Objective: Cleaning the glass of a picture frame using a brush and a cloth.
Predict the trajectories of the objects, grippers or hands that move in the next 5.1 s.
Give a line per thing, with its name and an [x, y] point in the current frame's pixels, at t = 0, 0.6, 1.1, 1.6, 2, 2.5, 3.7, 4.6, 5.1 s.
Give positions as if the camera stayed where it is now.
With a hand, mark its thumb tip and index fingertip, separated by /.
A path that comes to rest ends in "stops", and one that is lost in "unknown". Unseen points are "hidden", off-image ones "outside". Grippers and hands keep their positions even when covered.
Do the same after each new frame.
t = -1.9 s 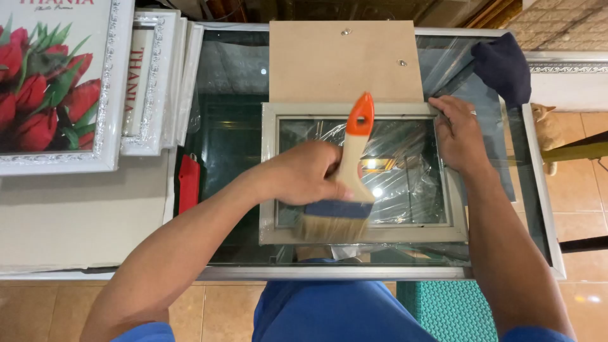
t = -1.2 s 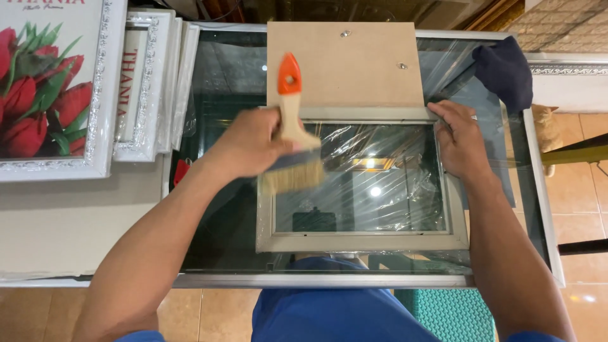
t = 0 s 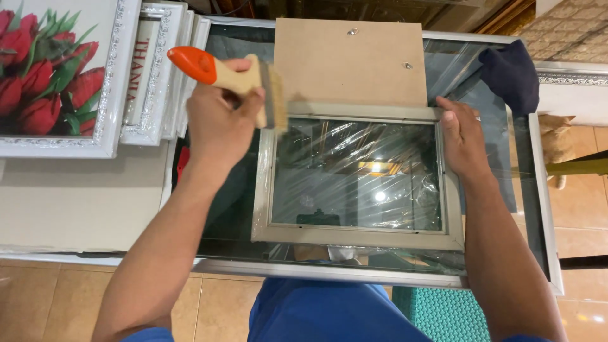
paintbrush with orange-tipped handle: [237, 84] [335, 123] [321, 163] [405, 156] [415, 148] [369, 191] [330, 100] [315, 150] [394, 166]
left hand: [258, 91]/[247, 66] [345, 136]/[342, 121] [330, 175]/[329, 151] [342, 126]/[343, 103] [276, 103]/[277, 100] [276, 104]/[275, 103] [256, 82]/[269, 91] [279, 105]/[273, 102] [279, 104]/[272, 101]
right hand: [448, 111]/[436, 96] [469, 107]/[450, 88] [430, 136]/[435, 104] [409, 176]/[407, 152] [411, 141]/[422, 141] [352, 199]/[332, 183] [312, 97]/[318, 80] [296, 153]/[296, 133] [368, 170]/[365, 150]

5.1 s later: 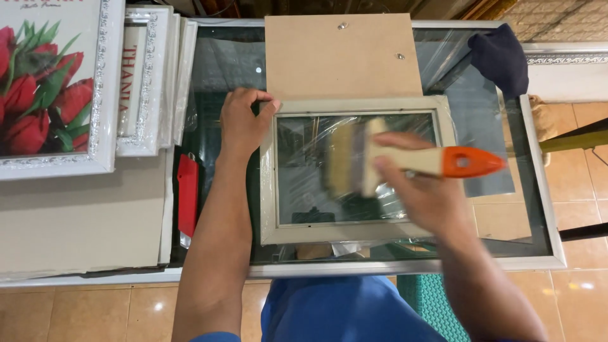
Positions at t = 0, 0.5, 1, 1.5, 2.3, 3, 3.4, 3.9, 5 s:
paintbrush with orange-tipped handle: [404, 159] [530, 184] [373, 179] [340, 233] [491, 211] [501, 249] [377, 118] [326, 122] [331, 119]
left hand: [278, 106]/[271, 103] [276, 106]/[271, 103] [273, 105]/[268, 103] [274, 106]/[270, 103] [275, 108]/[271, 103] [276, 107]/[271, 105] [278, 106]/[272, 104] [265, 100]/[266, 90] [275, 103]/[271, 96]
right hand: [378, 165]/[373, 146] [515, 185]/[511, 166] [359, 181]/[354, 163] [322, 240]/[313, 216] [498, 233]/[475, 217] [497, 266]/[463, 253] [378, 124]/[367, 108] [321, 129]/[310, 113] [328, 127]/[319, 109]

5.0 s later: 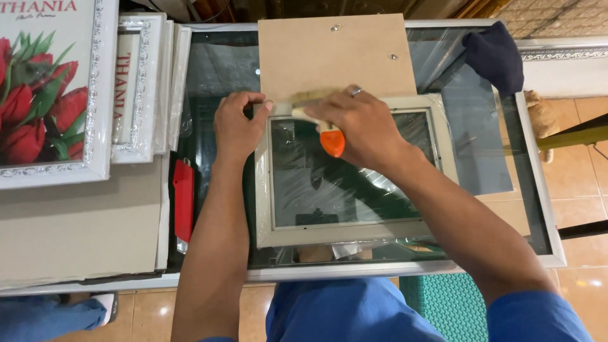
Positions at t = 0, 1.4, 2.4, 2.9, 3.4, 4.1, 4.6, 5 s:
paintbrush with orange-tipped handle: [321, 121] [425, 164] [370, 148] [399, 96] [302, 102] [425, 122] [226, 142] [379, 169]
left hand: [268, 107]/[263, 100] [266, 109]/[262, 108] [371, 164]/[378, 130] [407, 103]/[408, 87] [307, 110]/[309, 94] [442, 133]/[446, 116] [241, 155]/[249, 140] [392, 183]/[401, 167]
right hand: [319, 129]/[309, 112] [424, 180]/[406, 166] [389, 139]/[387, 98] [473, 87]/[442, 81] [443, 92]/[428, 94] [461, 87]/[425, 89] [439, 91]/[423, 91] [440, 92]/[424, 92]

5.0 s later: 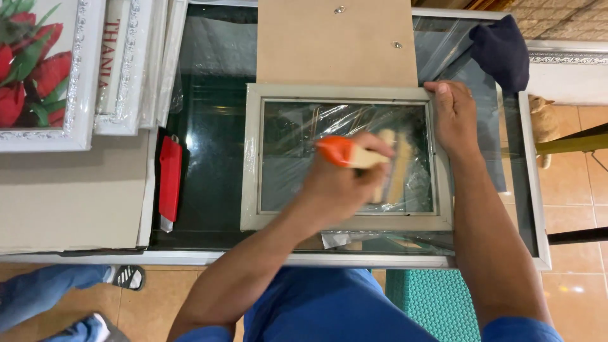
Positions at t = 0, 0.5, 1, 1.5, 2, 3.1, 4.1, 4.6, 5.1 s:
paintbrush with orange-tipped handle: [369, 160] [305, 175] [261, 160] [347, 75] [268, 63] [235, 46] [291, 93] [480, 85] [454, 246]
left hand: [381, 175]/[391, 159] [317, 185]/[328, 173] [261, 179]/[277, 170] [361, 110]/[358, 102] [267, 75]/[269, 60] [243, 59]/[242, 47] [223, 63]/[232, 59] [260, 95]/[254, 91] [261, 95]/[255, 94]
right hand: [442, 84]/[426, 84] [437, 85]/[423, 84] [422, 100]/[426, 88] [430, 99]/[427, 93] [429, 97]/[425, 93] [443, 89]/[436, 80] [291, 94]/[291, 79] [485, 90]/[494, 71] [468, 264]/[442, 235]

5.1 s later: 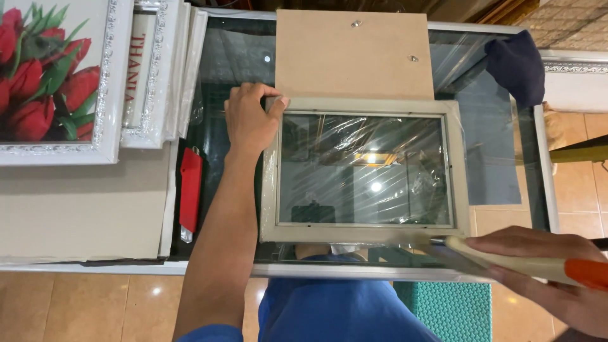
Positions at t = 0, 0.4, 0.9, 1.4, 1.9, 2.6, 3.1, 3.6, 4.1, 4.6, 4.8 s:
paintbrush with orange-tipped handle: [518, 264] [411, 228] [502, 155] [496, 151] stops
dark navy cloth: [517, 66] [517, 66] [517, 66] [509, 51] [382, 153] [418, 132] [396, 160] [409, 158] [442, 132] [306, 125] [431, 135]
left hand: [283, 102]/[276, 100] [282, 101]/[276, 97] [283, 99]/[276, 95] [267, 84]/[259, 75] [382, 171]/[377, 144] [392, 201]/[397, 181] [384, 189]/[393, 136] [408, 180]/[387, 132] [269, 95]/[268, 91] [282, 100]/[275, 96] [282, 99]/[276, 97]
right hand: [497, 273]/[469, 245] [388, 230]/[377, 208] [488, 143]/[510, 157] [521, 69]/[517, 54] [394, 158]/[390, 132] [406, 150]/[419, 118] [398, 181]/[403, 146] [418, 163]/[397, 149] [448, 125]/[450, 113] [299, 134]/[310, 121] [427, 137]/[439, 129]

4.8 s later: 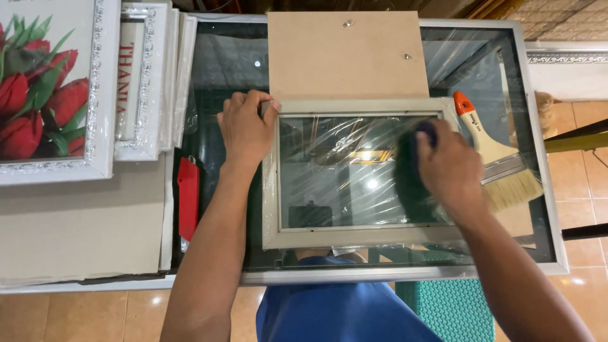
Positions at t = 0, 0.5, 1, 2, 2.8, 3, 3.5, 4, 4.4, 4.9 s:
dark navy cloth: [425, 138] [303, 161] [307, 165] [288, 129] [435, 212] [340, 214] [446, 189] [314, 165] [385, 145] [424, 135]
right hand: [421, 138]/[433, 129] [299, 167]/[311, 146] [301, 173]/[318, 157] [297, 138]/[288, 119] [452, 228]/[423, 211] [355, 218]/[329, 218] [444, 203]/[442, 174] [318, 179]/[323, 149] [385, 157]/[398, 141] [421, 146]/[434, 130]

